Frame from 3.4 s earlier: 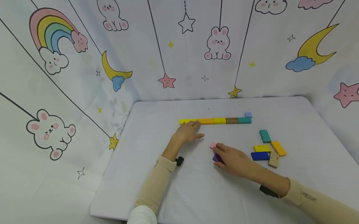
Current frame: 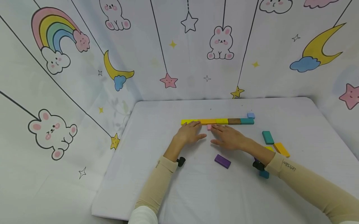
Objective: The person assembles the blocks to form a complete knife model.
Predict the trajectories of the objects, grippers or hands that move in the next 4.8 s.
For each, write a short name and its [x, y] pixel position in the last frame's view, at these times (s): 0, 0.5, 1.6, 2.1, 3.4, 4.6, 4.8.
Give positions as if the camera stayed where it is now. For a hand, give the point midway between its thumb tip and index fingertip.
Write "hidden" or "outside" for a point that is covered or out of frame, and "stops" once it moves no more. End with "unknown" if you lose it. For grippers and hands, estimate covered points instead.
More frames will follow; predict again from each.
purple block: [223, 161] [223, 161] [223, 161] [223, 161] [223, 161] [228, 151] [228, 149]
right hand: [213, 136] [213, 135] [214, 143] [217, 155] [225, 176] [226, 164] [227, 161]

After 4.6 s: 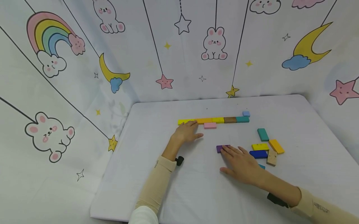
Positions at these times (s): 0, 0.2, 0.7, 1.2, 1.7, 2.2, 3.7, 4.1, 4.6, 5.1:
purple block: [223, 149] [224, 146] [224, 139] [223, 134] [223, 130] [223, 126] stops
right hand: [223, 162] [223, 158] [224, 151] [223, 145] [223, 140] [223, 136] [222, 134] unknown

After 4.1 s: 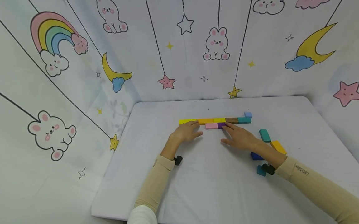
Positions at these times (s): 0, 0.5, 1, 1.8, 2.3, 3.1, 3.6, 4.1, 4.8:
dark blue block: [257, 157] [257, 157] [257, 157] [257, 157] [259, 155] [258, 154] [253, 150] [247, 145] [243, 138]
yellow block with dots: [263, 148] [263, 148] [263, 148] [263, 148] [263, 148] [262, 146] [260, 143] [259, 141] [256, 138]

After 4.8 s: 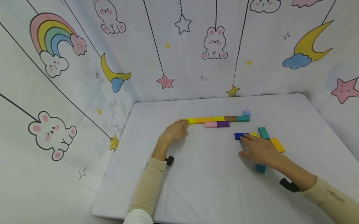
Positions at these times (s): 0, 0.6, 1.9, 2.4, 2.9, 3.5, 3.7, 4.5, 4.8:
dark blue block: [242, 136] [240, 131] [236, 124] stops
right hand: [242, 147] [240, 140] [236, 132] [235, 131] [236, 130] [247, 116] [248, 116] [248, 118] [251, 117]

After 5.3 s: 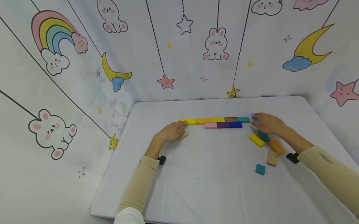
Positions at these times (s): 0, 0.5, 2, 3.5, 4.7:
small light blue block: [254, 116] [256, 118] [251, 125] [245, 124] [245, 124]
right hand: [255, 120] [257, 122] [253, 130] [247, 129] [221, 132]

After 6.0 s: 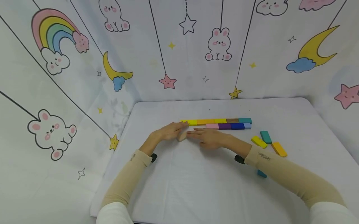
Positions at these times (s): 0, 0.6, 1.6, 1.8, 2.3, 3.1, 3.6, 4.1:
plain light wooden block: [183, 136] [186, 137] [201, 138] [204, 138] [208, 137] [212, 134] stops
left hand: [186, 127] [186, 127] [188, 127] [189, 127] [189, 127] [189, 128] [195, 128] [200, 129]
right hand: [194, 140] [196, 141] [210, 145] [213, 144] [217, 144] [220, 142] stops

